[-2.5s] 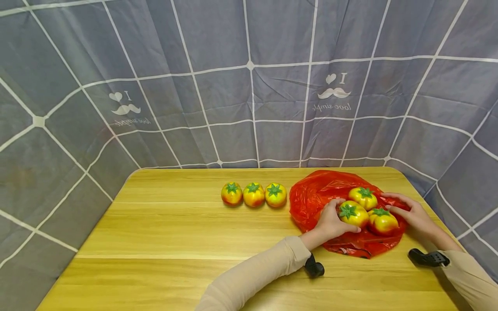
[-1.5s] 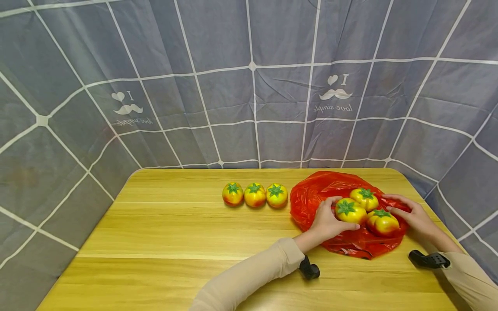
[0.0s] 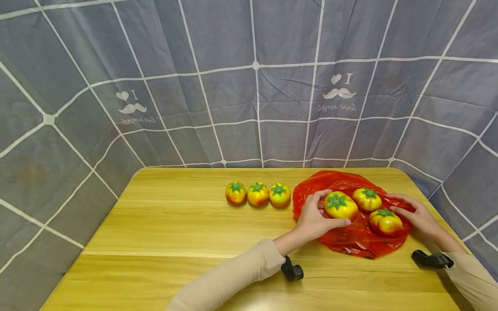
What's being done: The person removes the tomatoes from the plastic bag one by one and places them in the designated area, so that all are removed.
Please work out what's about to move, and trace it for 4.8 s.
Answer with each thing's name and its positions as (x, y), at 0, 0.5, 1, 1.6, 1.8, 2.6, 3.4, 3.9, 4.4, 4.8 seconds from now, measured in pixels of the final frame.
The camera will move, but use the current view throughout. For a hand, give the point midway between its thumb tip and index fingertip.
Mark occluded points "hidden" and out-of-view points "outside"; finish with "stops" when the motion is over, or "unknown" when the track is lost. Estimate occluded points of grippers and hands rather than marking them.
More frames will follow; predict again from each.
yellow-red tomato: (341, 206) (329, 206) (315, 205) (301, 207) (296, 208) (284, 216) (280, 217) stops
left hand: (340, 205) (327, 205) (314, 203) (299, 206) (294, 207) (283, 216) (279, 217) stops

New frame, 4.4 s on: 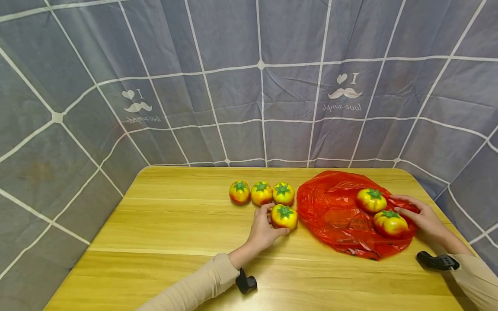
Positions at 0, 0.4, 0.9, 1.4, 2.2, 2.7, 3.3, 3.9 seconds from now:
left hand: (279, 219) (279, 218) (278, 216) (278, 215) (281, 212) (296, 210) (320, 206) (343, 206)

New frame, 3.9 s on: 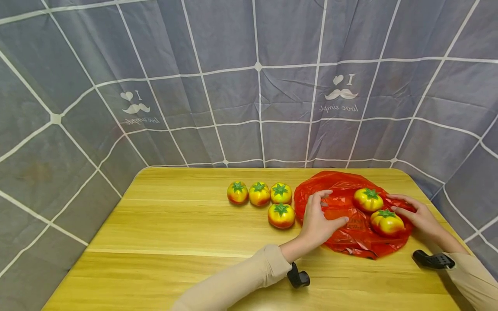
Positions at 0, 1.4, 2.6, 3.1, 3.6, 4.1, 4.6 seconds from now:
left hand: (339, 205) (366, 205) (383, 217) (383, 220) (386, 224) (384, 224) (382, 222)

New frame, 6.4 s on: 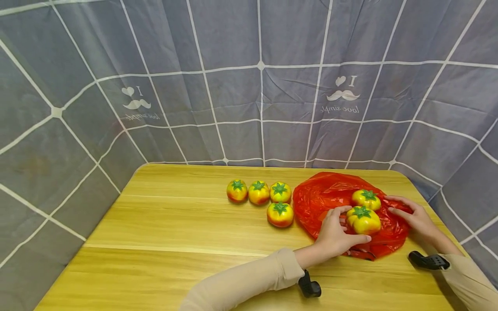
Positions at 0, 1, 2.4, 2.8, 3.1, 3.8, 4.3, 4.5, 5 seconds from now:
yellow-red tomato: (363, 220) (339, 216) (289, 211) (274, 211) (266, 213) (256, 214) stops
left hand: (360, 222) (334, 218) (284, 213) (270, 214) (262, 215) (251, 216) stops

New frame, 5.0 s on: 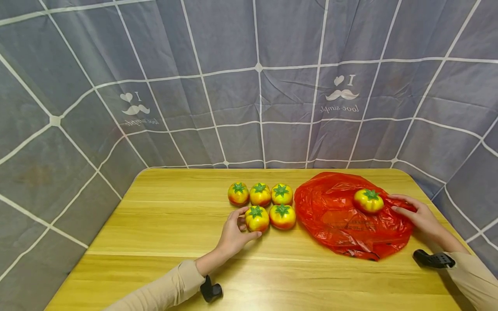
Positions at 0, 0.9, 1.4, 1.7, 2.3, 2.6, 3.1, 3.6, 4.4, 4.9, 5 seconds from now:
left hand: (252, 220) (251, 219) (252, 220) (252, 219) (252, 220) (254, 216) (272, 213) (299, 209) (337, 207) (348, 201) (350, 201)

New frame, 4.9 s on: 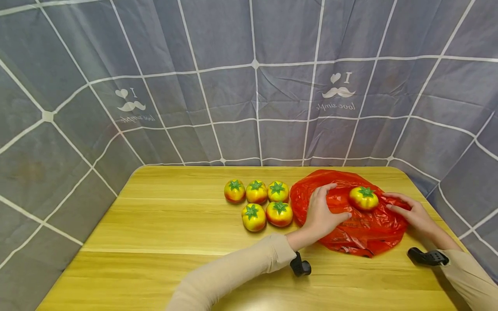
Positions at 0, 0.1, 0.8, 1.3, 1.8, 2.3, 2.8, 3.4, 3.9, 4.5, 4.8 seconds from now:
left hand: (343, 198) (345, 198) (354, 195) (355, 193) (358, 193) (360, 195) stops

